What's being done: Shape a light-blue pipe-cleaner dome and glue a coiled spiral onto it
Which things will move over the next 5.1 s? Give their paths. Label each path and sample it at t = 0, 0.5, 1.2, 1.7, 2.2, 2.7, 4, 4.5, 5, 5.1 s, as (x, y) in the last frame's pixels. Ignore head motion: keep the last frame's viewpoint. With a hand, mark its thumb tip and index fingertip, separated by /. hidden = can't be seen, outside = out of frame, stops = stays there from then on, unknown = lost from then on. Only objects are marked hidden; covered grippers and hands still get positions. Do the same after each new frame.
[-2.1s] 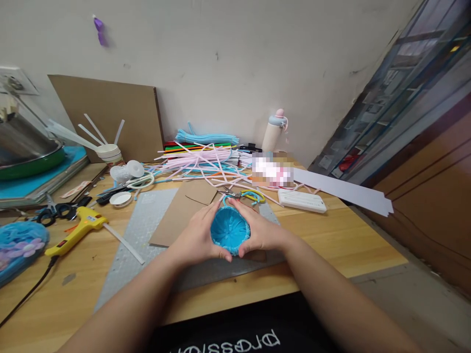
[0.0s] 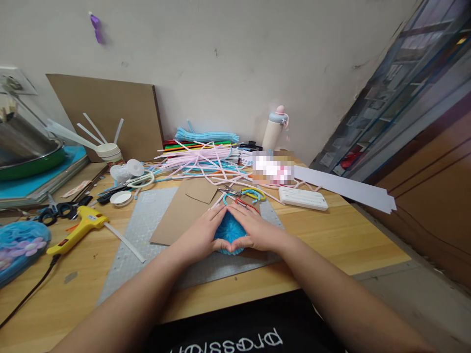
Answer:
left hand: (235, 249)/(231, 207) (230, 259)/(222, 198) (232, 259)/(229, 203) (233, 258)/(229, 206) (233, 263)/(230, 202) (236, 257)/(232, 206) (236, 253)/(233, 209) stops
right hand: (228, 252)/(223, 207) (236, 254)/(229, 197) (237, 256)/(227, 203) (236, 255)/(227, 203) (237, 258)/(227, 202) (235, 254)/(225, 207) (233, 254)/(223, 209) stops

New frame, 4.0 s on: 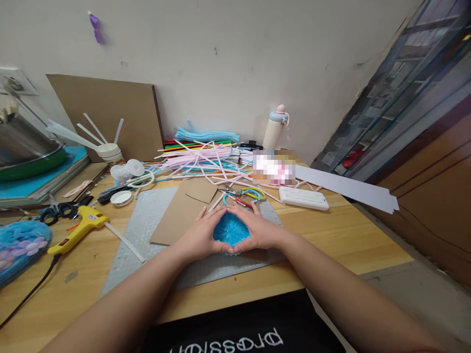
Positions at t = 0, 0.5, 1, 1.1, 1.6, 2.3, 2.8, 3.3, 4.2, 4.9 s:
left hand: (235, 254)/(232, 209) (234, 254)/(232, 209) (236, 256)/(233, 211) (234, 256)/(230, 211) (235, 252)/(232, 210) (234, 253)/(231, 210) (235, 253)/(232, 211) (235, 252)/(232, 210) (233, 260)/(227, 204) (228, 247)/(217, 201)
right hand: (232, 254)/(223, 209) (232, 254)/(223, 210) (232, 256)/(224, 210) (231, 257)/(223, 210) (232, 253)/(224, 210) (231, 252)/(223, 210) (230, 253)/(222, 212) (231, 253)/(223, 210) (231, 262)/(229, 204) (239, 251)/(238, 199)

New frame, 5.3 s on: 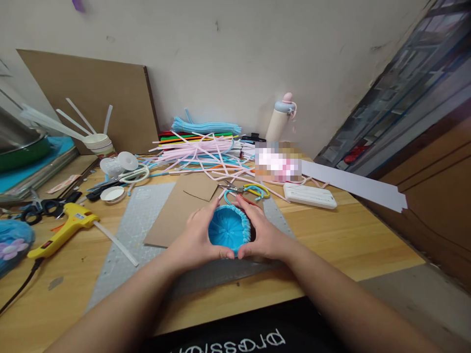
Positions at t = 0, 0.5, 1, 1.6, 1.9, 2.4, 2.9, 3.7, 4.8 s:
light-blue pipe-cleaner dome: (230, 230) (231, 231) (230, 230) (232, 230) (232, 230) (232, 230) (233, 230) (228, 230) (232, 220)
left hand: (235, 258)/(221, 198) (235, 262)/(226, 200) (235, 250)/(231, 214) (235, 263)/(231, 259) (232, 256)/(226, 257) (232, 258)/(228, 259) (238, 257)/(233, 257) (224, 251)/(224, 256) (223, 235)/(215, 194)
right hand: (236, 262)/(236, 196) (235, 266)/(230, 200) (236, 260)/(234, 199) (234, 265)/(232, 200) (234, 265)/(232, 199) (234, 261)/(232, 200) (235, 263)/(233, 201) (238, 251)/(238, 253) (231, 235)/(232, 193)

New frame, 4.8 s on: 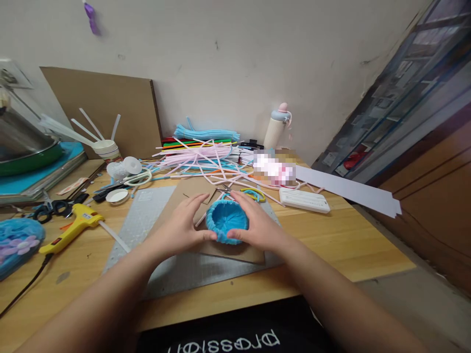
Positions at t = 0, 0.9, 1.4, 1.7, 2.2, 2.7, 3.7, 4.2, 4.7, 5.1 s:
light-blue pipe-cleaner dome: (227, 222) (222, 229) (222, 234) (222, 236) (222, 235) (223, 234) (225, 235) (224, 236) (223, 235) (226, 238)
left hand: (218, 236)/(212, 197) (225, 248)/(215, 202) (224, 250)/(213, 203) (224, 259)/(217, 208) (225, 263)/(216, 205) (227, 259)/(217, 206) (228, 261)/(219, 208) (228, 261)/(220, 208) (208, 224)/(199, 199) (213, 224)/(216, 219)
right hand: (225, 235)/(228, 196) (233, 255)/(238, 201) (221, 247)/(230, 205) (220, 256)/(226, 209) (223, 256)/(229, 204) (232, 220)/(241, 221) (233, 214)/(235, 216) (227, 212)/(228, 212) (228, 219)/(238, 213) (231, 218)/(231, 213)

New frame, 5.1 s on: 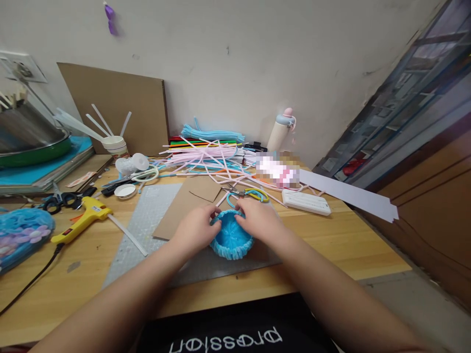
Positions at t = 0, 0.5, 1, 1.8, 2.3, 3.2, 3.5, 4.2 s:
left hand: (220, 221)/(223, 216) (225, 225)/(224, 221) (222, 223)/(218, 213) (224, 224)/(220, 220) (225, 221)/(217, 213) (226, 231)/(220, 219) stops
right hand: (237, 215)/(237, 211) (234, 222)/(233, 217) (237, 220)/(242, 212) (231, 227)/(233, 217) (233, 227)/(239, 218) (232, 232)/(232, 216) stops

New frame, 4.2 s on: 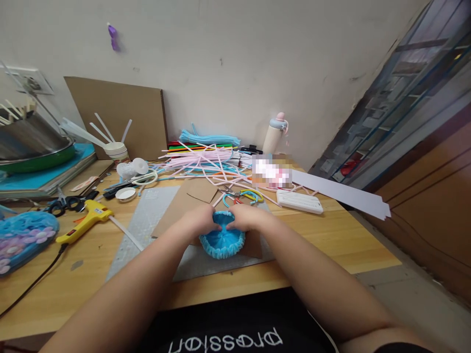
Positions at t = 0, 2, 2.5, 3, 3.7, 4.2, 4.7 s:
left hand: (220, 230)/(214, 221) (264, 315)/(271, 317) unknown

